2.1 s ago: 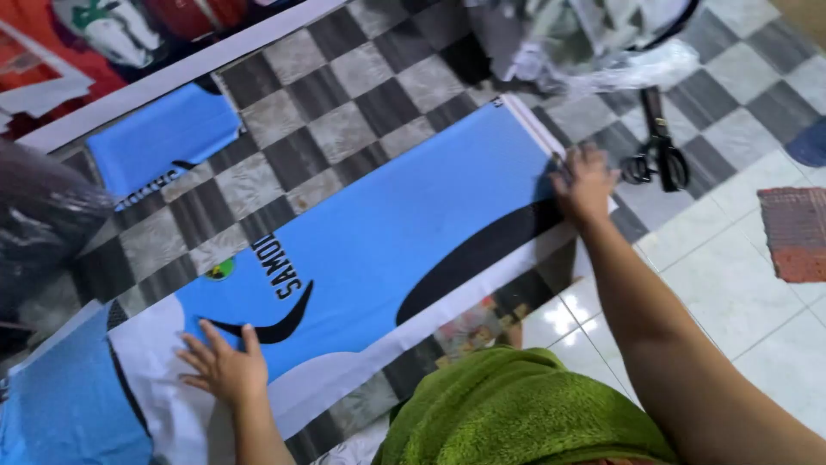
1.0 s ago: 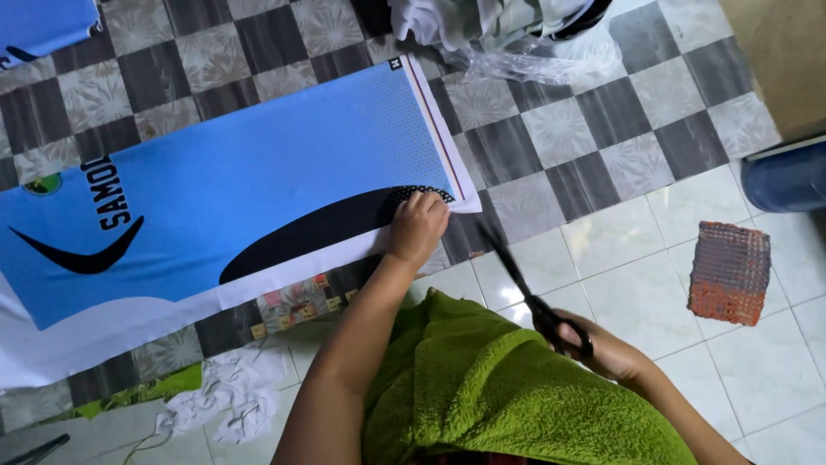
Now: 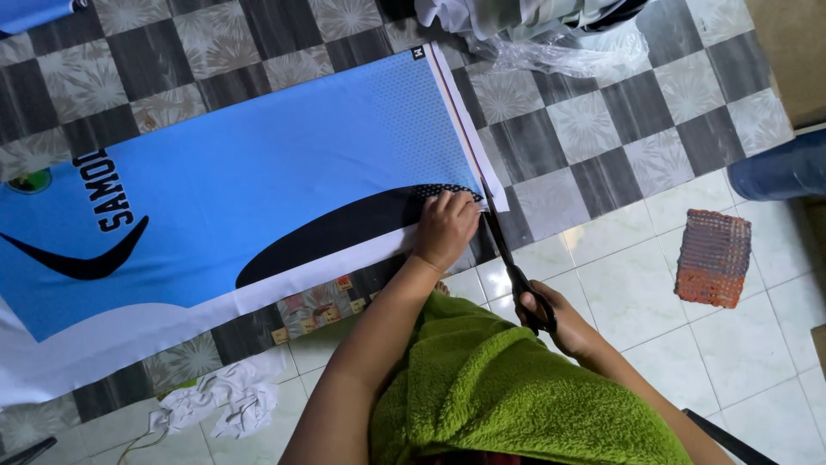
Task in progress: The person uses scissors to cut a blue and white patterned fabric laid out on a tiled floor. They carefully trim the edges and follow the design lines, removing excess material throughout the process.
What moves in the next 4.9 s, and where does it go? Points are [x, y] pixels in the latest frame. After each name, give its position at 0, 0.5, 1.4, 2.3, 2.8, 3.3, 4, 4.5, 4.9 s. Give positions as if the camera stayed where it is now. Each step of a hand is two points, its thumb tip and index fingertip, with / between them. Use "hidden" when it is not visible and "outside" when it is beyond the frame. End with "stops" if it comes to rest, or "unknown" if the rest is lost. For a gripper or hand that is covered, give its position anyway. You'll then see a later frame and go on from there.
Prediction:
black scissors: [514, 271] [518, 272] [511, 252] [499, 237] [490, 228] [483, 222] [482, 202] [481, 181] [480, 174]
right hand: [515, 295]/[513, 310] [518, 295]/[523, 310] [513, 270]/[516, 286] [499, 259]/[507, 276] [491, 247]/[499, 266] [482, 247]/[495, 262] [480, 226]/[494, 239] [479, 204]/[487, 219] [480, 197]/[485, 213]

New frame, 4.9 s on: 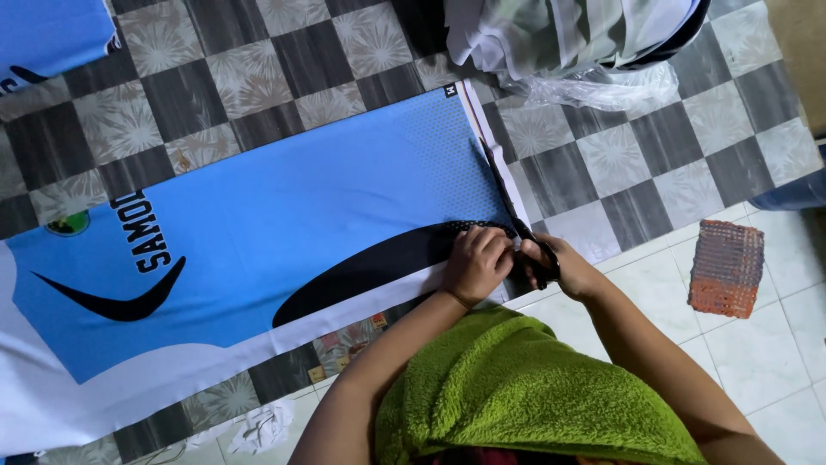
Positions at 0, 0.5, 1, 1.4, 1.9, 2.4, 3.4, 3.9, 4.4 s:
black scissors: [515, 218] [510, 214] [506, 199] [500, 197] [496, 187] [490, 170] [483, 157] [485, 152] [485, 144]
left hand: [510, 248]/[508, 247] [510, 251]/[502, 243] [231, 209]/[185, 196] [218, 210]/[167, 198] [218, 207]/[167, 197] stops
right hand: [515, 242]/[517, 253] [504, 236]/[513, 246] [500, 219]/[511, 235] [502, 221]/[516, 233] [495, 207]/[507, 218] [488, 186]/[501, 201] [480, 177]/[499, 188] [483, 170]/[498, 184] [487, 163]/[491, 174]

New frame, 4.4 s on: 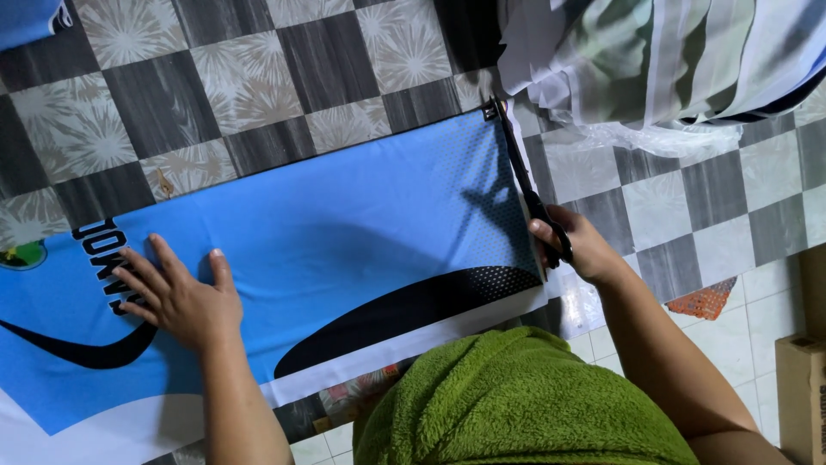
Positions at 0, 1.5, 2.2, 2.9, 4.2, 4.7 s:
black scissors: [530, 198] [527, 184] [646, 282] [631, 294] [656, 287] [624, 288]
blue and white printed jersey fabric: [274, 275] [274, 275] [274, 275] [274, 275] [366, 260] [383, 256]
white fabric strip with red line: [533, 187] [533, 187] [533, 187] [478, 378] hidden hidden
left hand: [212, 250]/[148, 236] [213, 249]/[149, 235] [460, 227]/[438, 175] [473, 406]/[481, 396] [551, 324]/[550, 332] [557, 320]/[556, 332]
right hand: [532, 224]/[530, 228] [526, 208]/[531, 215] [651, 325]/[653, 318] [643, 336]/[639, 328] [697, 303]/[671, 296] [664, 296]/[650, 295]

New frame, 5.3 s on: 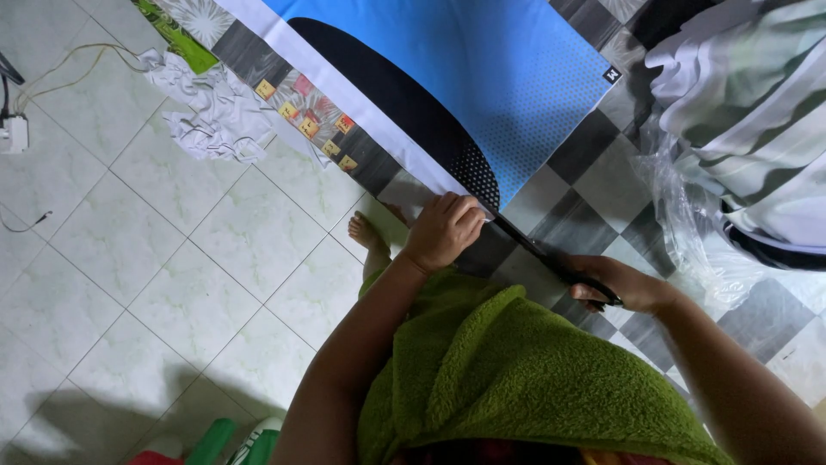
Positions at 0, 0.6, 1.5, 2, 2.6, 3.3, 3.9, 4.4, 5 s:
black scissors: [552, 262] [549, 261] [601, 266] [595, 258] [586, 287] [585, 286] [581, 290] [582, 296] [532, 256]
blue and white printed jersey fabric: [435, 81] [436, 78] [432, 76] [431, 65] [430, 77] [431, 79] [432, 80] [435, 79] [441, 79]
left hand: [485, 215]/[475, 218] [484, 216]/[477, 217] [475, 192]/[473, 194] [472, 168]/[466, 172] [481, 213]/[479, 209] [475, 223]/[473, 221] [481, 231]/[472, 223] [482, 219]/[474, 223] [481, 227]/[476, 225]
right hand: [567, 289]/[554, 286] [568, 291]/[561, 297] [641, 303]/[614, 306] [638, 302]/[603, 303] [627, 318]/[597, 324] [617, 318]/[599, 322] [608, 321]/[599, 325] [610, 326]/[606, 333] [555, 280]/[553, 291]

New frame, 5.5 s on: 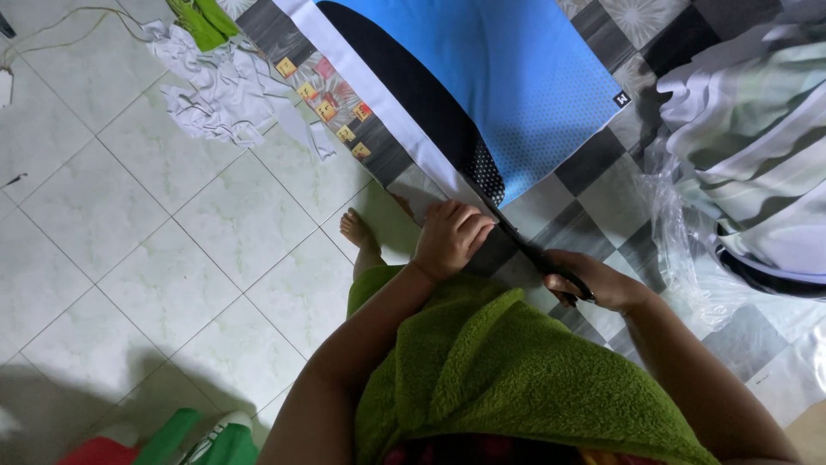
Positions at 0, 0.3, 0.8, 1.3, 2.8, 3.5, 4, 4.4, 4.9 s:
black scissors: [527, 248] [528, 251] [522, 241] [515, 238] [490, 211] [471, 188] [462, 173] [459, 170] [445, 153]
blue and white printed jersey fabric: [465, 84] [465, 84] [465, 81] [469, 84] [461, 79] [453, 78] [453, 76] stops
left hand: [493, 226]/[486, 224] [492, 227]/[486, 225] [494, 225]/[487, 225] [493, 225]/[486, 224] [487, 235]/[479, 229] [485, 237]/[480, 231] [487, 238]/[479, 235] stops
right hand: [545, 278]/[536, 283] [544, 285]/[540, 289] [532, 267]/[533, 274] [527, 264]/[529, 273] [496, 233]/[504, 244] [482, 206]/[490, 221] [466, 188]/[479, 201] [462, 191]/[478, 200] [454, 174]/[470, 180]

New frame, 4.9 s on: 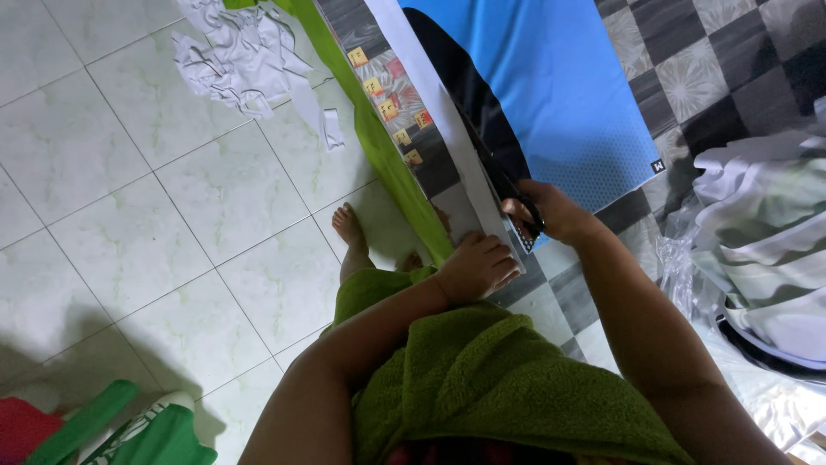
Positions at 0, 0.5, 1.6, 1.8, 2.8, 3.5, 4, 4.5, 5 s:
black scissors: [499, 178] [494, 154] [483, 137] [481, 134] [458, 90] [445, 66] [432, 44] [427, 36] [420, 28]
blue and white printed jersey fabric: [524, 103] [526, 100] [523, 88] [523, 85] [516, 64] [509, 48] [506, 37] [507, 32] [508, 31]
left hand: [518, 272]/[510, 267] [519, 274]/[509, 268] [519, 275]/[508, 270] [519, 274]/[509, 269] [517, 275]/[502, 270] [513, 275]/[498, 270] [513, 281]/[498, 274] [512, 285]/[496, 279] [514, 288]/[497, 281]
right hand: [505, 201]/[516, 209] [496, 175]/[508, 197] [486, 153]/[499, 177] [482, 153]/[497, 176] [463, 106]/[475, 137] [452, 81]/[463, 112] [437, 61]/[450, 92] [434, 47]/[448, 83] [425, 42]/[439, 71]

